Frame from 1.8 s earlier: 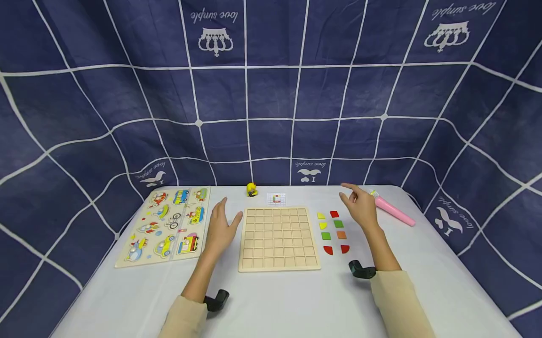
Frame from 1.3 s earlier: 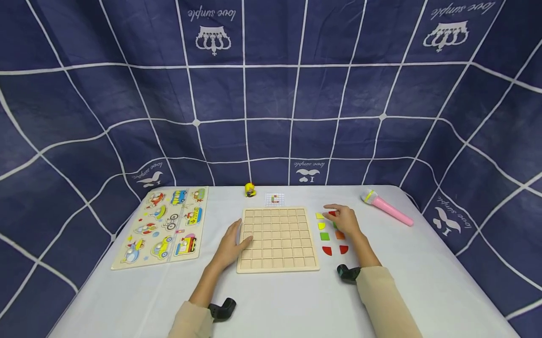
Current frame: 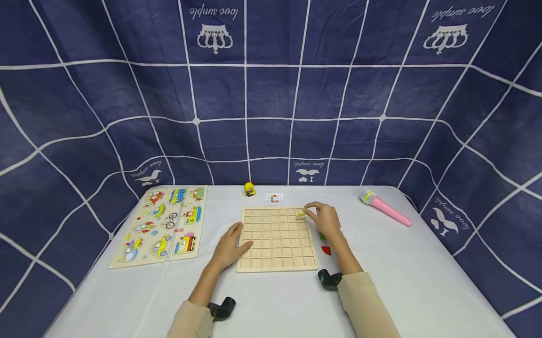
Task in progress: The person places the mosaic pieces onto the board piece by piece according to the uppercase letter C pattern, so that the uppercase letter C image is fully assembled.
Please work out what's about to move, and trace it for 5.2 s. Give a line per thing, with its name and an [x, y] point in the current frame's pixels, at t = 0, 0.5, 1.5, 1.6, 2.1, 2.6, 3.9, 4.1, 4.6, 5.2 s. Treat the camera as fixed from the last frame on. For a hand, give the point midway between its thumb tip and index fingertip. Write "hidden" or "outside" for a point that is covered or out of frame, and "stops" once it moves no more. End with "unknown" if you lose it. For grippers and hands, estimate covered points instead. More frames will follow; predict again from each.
yellow quarter-circle tile: [302, 213] [299, 218] [296, 217] [296, 217] [295, 218] [288, 212] [283, 219] stops
right hand: [302, 211] [299, 216] [294, 219] [294, 218] [293, 219] [286, 214] [301, 212] [318, 210] [333, 216] [330, 213]

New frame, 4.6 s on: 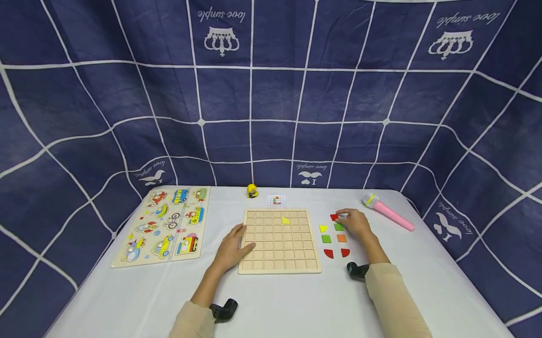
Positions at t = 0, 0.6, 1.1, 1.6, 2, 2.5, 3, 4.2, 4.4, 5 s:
red square tile: [334, 217] [332, 213] [306, 208] [280, 214] [277, 220] stops
right hand: [336, 219] [333, 216] [306, 210] [279, 216] [276, 222] [281, 222] [317, 224] [318, 228] [316, 228] [323, 227]

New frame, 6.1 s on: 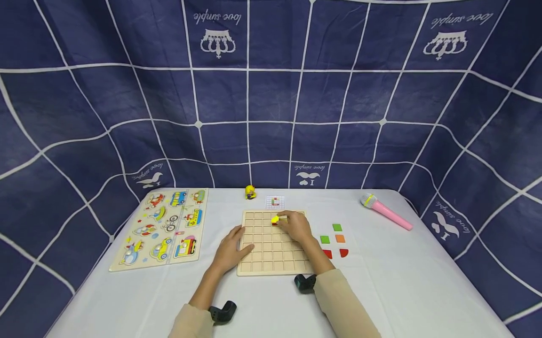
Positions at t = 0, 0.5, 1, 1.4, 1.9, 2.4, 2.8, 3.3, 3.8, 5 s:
green square tile: [337, 227] [337, 227] [337, 227] [337, 227] [337, 227] [337, 227] [337, 226] [323, 220] [289, 224] [267, 229]
right hand: [274, 221] [265, 223] [267, 222] [288, 219] [328, 222] [339, 228] [339, 228] [323, 223] [287, 226] [265, 230]

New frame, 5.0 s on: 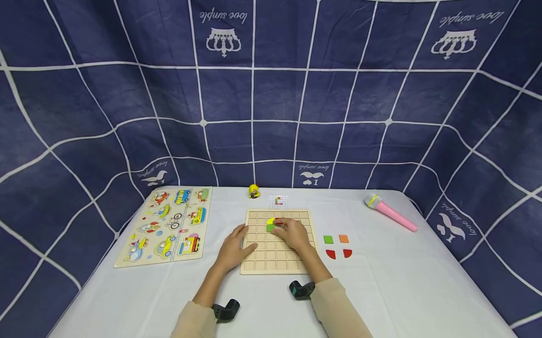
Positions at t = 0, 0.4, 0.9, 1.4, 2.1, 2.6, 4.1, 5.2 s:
green square tile: [328, 239] [328, 239] [328, 239] [328, 239] [328, 240] [315, 229] [270, 236] [271, 236]
right hand: [269, 229] [269, 230] [288, 226] [325, 235] [330, 243] [317, 233] [269, 238] [316, 241]

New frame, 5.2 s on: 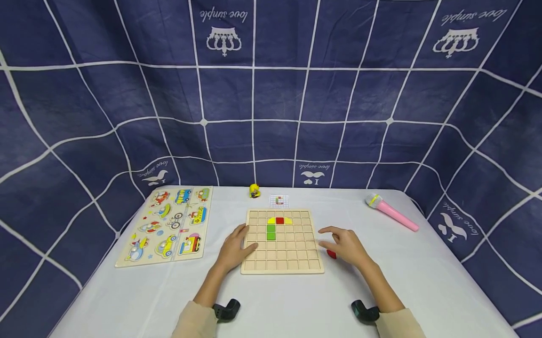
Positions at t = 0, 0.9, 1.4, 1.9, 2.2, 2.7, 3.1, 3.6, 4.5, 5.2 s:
red quarter-circle tile: [331, 253] [331, 252] [322, 244] [294, 244] [278, 243] [271, 244] stops
right hand: [317, 241] [334, 259] [324, 249] [293, 249] [278, 248] [271, 249] [272, 248] [299, 241] [345, 241] [335, 238]

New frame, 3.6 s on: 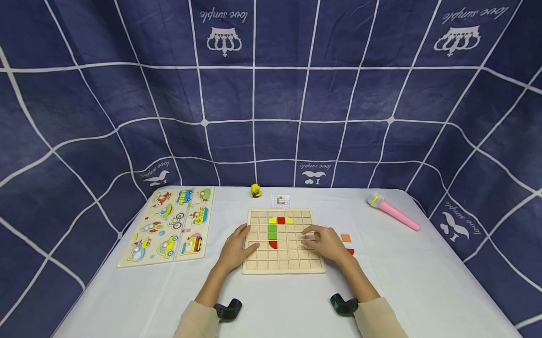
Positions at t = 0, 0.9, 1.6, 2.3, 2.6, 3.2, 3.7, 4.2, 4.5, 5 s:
orange square tile: [346, 238] [345, 237] [336, 234] [292, 243] [284, 243] stops
right hand: [300, 241] [346, 240] [336, 238] [291, 245] [283, 247] [283, 247] [318, 246] [347, 256] [349, 257] [340, 253]

